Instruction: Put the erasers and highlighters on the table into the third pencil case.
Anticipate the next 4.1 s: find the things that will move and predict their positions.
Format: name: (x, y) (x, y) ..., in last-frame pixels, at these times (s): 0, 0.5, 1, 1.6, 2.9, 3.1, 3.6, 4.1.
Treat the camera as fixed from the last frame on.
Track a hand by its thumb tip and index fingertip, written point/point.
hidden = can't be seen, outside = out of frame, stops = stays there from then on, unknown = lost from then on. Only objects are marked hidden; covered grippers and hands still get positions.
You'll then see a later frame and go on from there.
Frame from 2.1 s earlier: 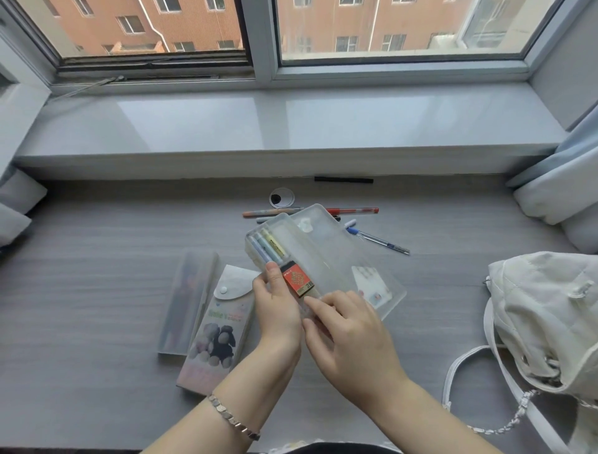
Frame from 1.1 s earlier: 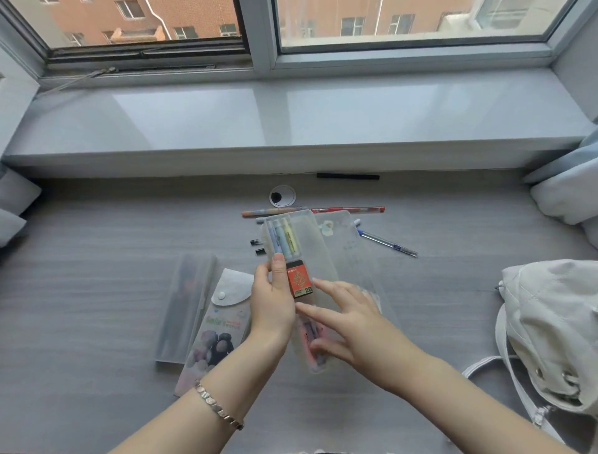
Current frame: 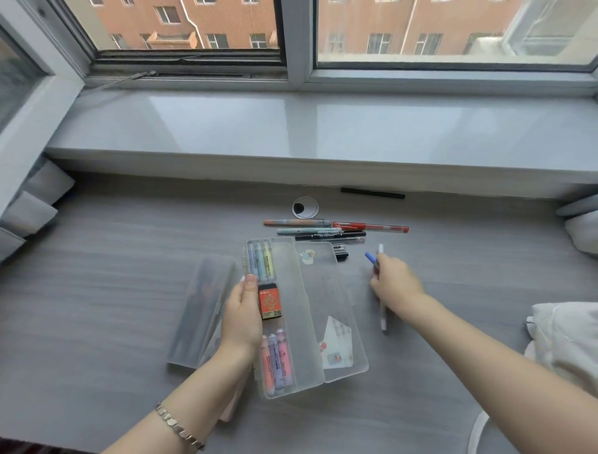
translucent double-sided pencil case: (294, 315) (309, 320) (312, 327) (300, 311) (330, 360) (330, 361) (336, 368) (333, 354)
blue-capped pen: (376, 263) (322, 310) (329, 310) (301, 330) (333, 379) (334, 383) (342, 395) (341, 376)
white pen: (382, 287) (323, 295) (314, 306) (304, 317) (349, 393) (347, 397) (357, 403) (355, 384)
black twin-tip marker: (329, 237) (329, 237) (329, 237) (329, 237) (344, 382) (342, 407) (342, 399) (329, 376)
clear gel pen with black tip: (344, 242) (344, 242) (344, 242) hidden (336, 342) (337, 351) (322, 326) (359, 290)
left hand: (248, 271)/(267, 275) (268, 273)/(288, 279) (271, 278)/(292, 286) (255, 265)/(276, 277) (287, 298)/(310, 311) (288, 301)/(312, 312) (298, 308)/(323, 315) (289, 296)/(318, 305)
right hand: (379, 272)/(379, 269) (312, 319)/(311, 298) (316, 297)/(305, 259) (358, 238)/(342, 227) (350, 343)/(339, 330) (356, 349)/(349, 341) (345, 338)/(338, 314) (362, 297)/(359, 277)

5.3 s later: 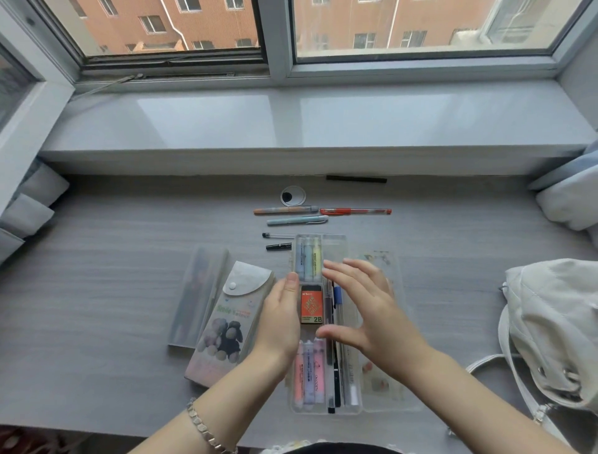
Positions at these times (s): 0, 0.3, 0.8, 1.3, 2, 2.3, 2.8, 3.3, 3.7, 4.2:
translucent double-sided pencil case: (329, 323) (330, 325) (331, 326) (331, 316) (331, 314) (319, 304) (319, 326) (295, 300) (268, 294) (282, 293)
blue-capped pen: (340, 314) (341, 317) (343, 342) (331, 327) hidden hidden hidden hidden hidden hidden
white pen: (350, 351) (349, 352) (350, 347) (338, 323) hidden hidden hidden hidden hidden hidden
black twin-tip marker: (334, 348) (335, 352) (337, 351) (326, 332) hidden hidden hidden hidden hidden hidden
clear gel pen with black tip: (329, 348) (328, 349) (330, 351) (319, 332) hidden hidden hidden hidden hidden hidden
black marker with white lettering: (282, 247) (282, 247) (282, 247) (282, 247) (282, 247) (282, 247) (282, 247) (313, 223) (331, 208) (348, 195)
clear pen with black ends: (290, 236) (290, 236) (290, 236) (290, 236) (290, 236) (290, 236) (290, 236) (313, 221) (327, 211) (341, 202)
left hand: (293, 267)/(315, 267) (295, 270)/(316, 268) (296, 271)/(319, 272) (281, 267)/(305, 269) (323, 295)/(324, 277) (334, 279)/(321, 281) (321, 282)/(307, 285) (239, 253)/(269, 268) (211, 250)/(238, 262) (232, 249)/(245, 262)
right hand: (314, 327)/(317, 266) (310, 333)/(318, 264) (322, 322)/(324, 265) (400, 275)/(368, 288) (327, 327)/(331, 295) (315, 333)/(328, 289) (321, 316)/(321, 311) (353, 260)/(331, 267) (329, 252)/(320, 240) (380, 229)/(372, 231)

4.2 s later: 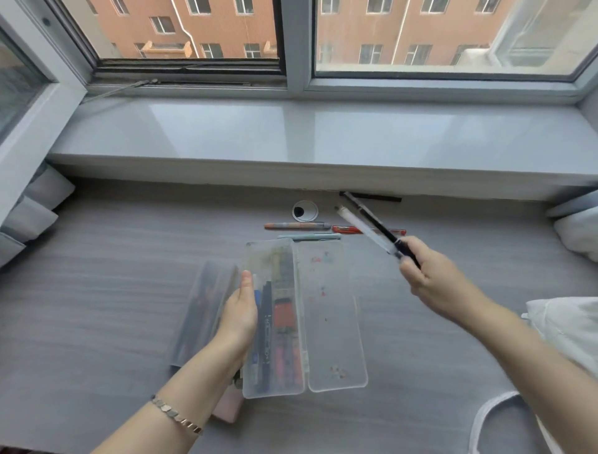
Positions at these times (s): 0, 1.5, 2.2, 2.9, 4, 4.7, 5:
translucent double-sided pencil case: (294, 316) (295, 304) (305, 323) (339, 332) (318, 283) (319, 288) (325, 309)
black marker with white lettering: (381, 227) (278, 313) (293, 339) (356, 394) (316, 282) (319, 291) (324, 318)
clear pen with black ends: (369, 231) (282, 303) (298, 337) (368, 404) (321, 262) (327, 274) (334, 310)
red gel pen: (367, 230) (343, 218) (408, 249) (335, 309) (302, 294) (302, 300) (305, 321)
mint green pen: (310, 237) (309, 235) (342, 257) hidden (309, 294) (310, 300) (312, 320)
peach pen with gray cap: (297, 226) (297, 226) (297, 226) (297, 226) (338, 193) (371, 204) (415, 272)
slim all-black pen: (372, 197) (372, 197) (372, 197) (372, 197) (372, 197) (365, 203) (382, 258)
left hand: (245, 269)/(255, 280) (255, 253)/(261, 262) (268, 268)/(273, 275) (307, 280)/(320, 287) (291, 235)/(304, 250) (287, 239)/(300, 248) (289, 256)/(302, 267)
right hand: (401, 256)/(392, 257) (346, 230)/(340, 221) (358, 214)/(362, 219) (317, 282)/(307, 273) (346, 195)/(347, 189) (375, 213)/(373, 204) (378, 258)/(363, 249)

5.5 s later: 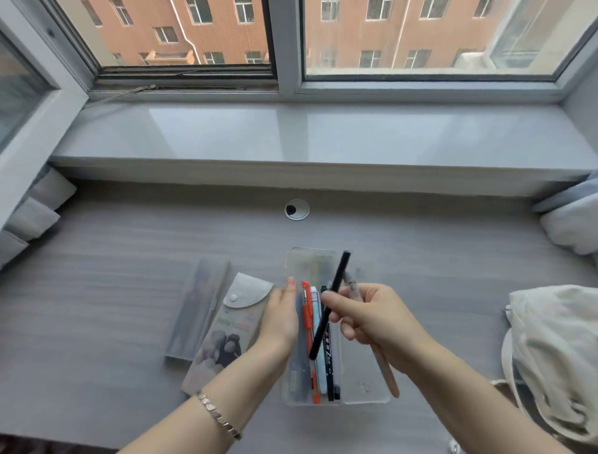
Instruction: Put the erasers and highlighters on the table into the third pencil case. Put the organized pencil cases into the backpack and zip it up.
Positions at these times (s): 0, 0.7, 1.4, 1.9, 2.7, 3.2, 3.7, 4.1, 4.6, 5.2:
translucent double-sided pencil case: (322, 328) (336, 340) (338, 338) (336, 340) (343, 336) (347, 330) (339, 333) (333, 313) (209, 292) (203, 306)
black marker with white lettering: (328, 351) (336, 351) (344, 351) (345, 351) (342, 303) (342, 344) hidden hidden hidden hidden
clear pen with black ends: (335, 360) (344, 356) (351, 352) (353, 351) (351, 347) (349, 344) hidden hidden hidden hidden
red gel pen: (311, 342) (349, 403) (325, 352) (328, 352) (329, 327) (323, 346) hidden hidden hidden hidden
mint green pen: (319, 342) (326, 346) (333, 350) (336, 349) (334, 316) (331, 342) hidden hidden hidden hidden
peach pen with gray cap: (373, 337) (325, 351) (318, 357) (320, 357) (322, 328) (315, 355) hidden hidden hidden hidden
slim all-black pen: (330, 305) (373, 331) (398, 337) (376, 315) (324, 369) (307, 368) hidden hidden hidden hidden
left hand: (293, 269)/(307, 285) (303, 289)/(329, 300) (293, 292)/(315, 304) (292, 292)/(308, 298) (310, 289)/(329, 303) (296, 284)/(317, 300) (328, 302)/(332, 305) (354, 357)/(304, 288) (240, 306)/(181, 270) (409, 313)/(399, 298)
right hand: (320, 296)/(330, 309) (313, 292)/(308, 270) (381, 308)/(390, 300) (374, 311)/(382, 316) (302, 344)/(323, 333) (412, 290)/(390, 302) (348, 321)/(341, 318) (329, 316)/(340, 312) (308, 318)/(302, 315) (452, 326)/(444, 320)

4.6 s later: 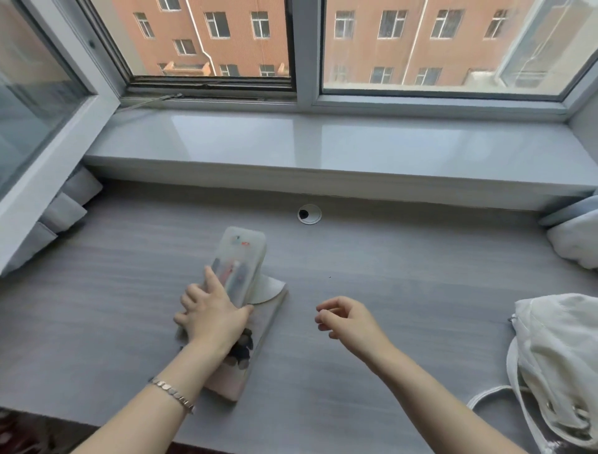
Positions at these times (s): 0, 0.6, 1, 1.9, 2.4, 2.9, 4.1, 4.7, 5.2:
translucent double-sided pencil case: (227, 286) (222, 300) stops
white quilted backpack: (561, 363) (561, 363) (584, 364) (358, 296) (354, 302) (349, 307) (353, 312) (354, 313) (359, 320)
left hand: (255, 301)/(201, 265) (416, 313)/(407, 299) (511, 357)/(497, 343) (343, 296)/(317, 308) (328, 311)/(314, 322) (324, 321)/(313, 335) (326, 323)/(307, 337) (327, 349)/(333, 315) (325, 338)/(341, 327)
right hand: (320, 314)/(314, 311) (458, 327)/(450, 321) (594, 401)/outside (326, 272)/(351, 279) (359, 317)/(364, 318) (360, 324)/(359, 326) (354, 337)/(376, 334) (360, 346)/(385, 338) (380, 288)/(407, 298)

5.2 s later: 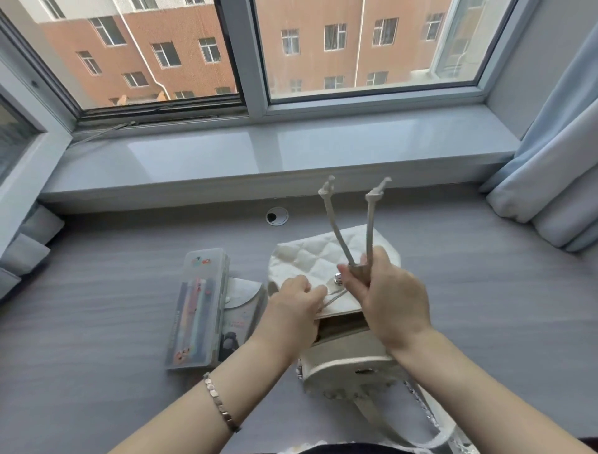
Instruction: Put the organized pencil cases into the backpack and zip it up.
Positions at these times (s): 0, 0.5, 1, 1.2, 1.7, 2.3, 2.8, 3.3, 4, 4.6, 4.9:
translucent double-sided pencil case: (198, 309) (198, 309) (198, 309) (198, 309) (198, 309) (275, 228) (326, 251) (306, 281) (301, 310) (311, 318) (311, 318)
white quilted backpack: (336, 304) (338, 319) (356, 294) (342, 290) (340, 313) (344, 315) (345, 327) (333, 315) (345, 327) (338, 340) (339, 328)
slim frosted gray pencil case: hidden hidden hidden hidden hidden (194, 300) (194, 300) (194, 300) (194, 300) (193, 312) (199, 249)
left hand: (302, 320)/(315, 306) (304, 325)/(305, 321) (322, 225)/(313, 232) (286, 210)/(286, 213) (263, 257)/(240, 249) (305, 243)/(250, 194) (273, 297)/(295, 271) (249, 296)/(288, 263) (260, 312)/(305, 271) (204, 327)/(179, 317) (212, 255)/(185, 242)
right hand: (338, 260)/(362, 264) (330, 217)/(368, 188) (374, 365)/(365, 338) (391, 381)/(372, 350) (340, 244)/(338, 233) (314, 215)/(321, 228) (338, 288)/(349, 259) (339, 303)/(337, 279) (322, 319)/(302, 294) (324, 295)/(309, 296) (289, 256)/(292, 279)

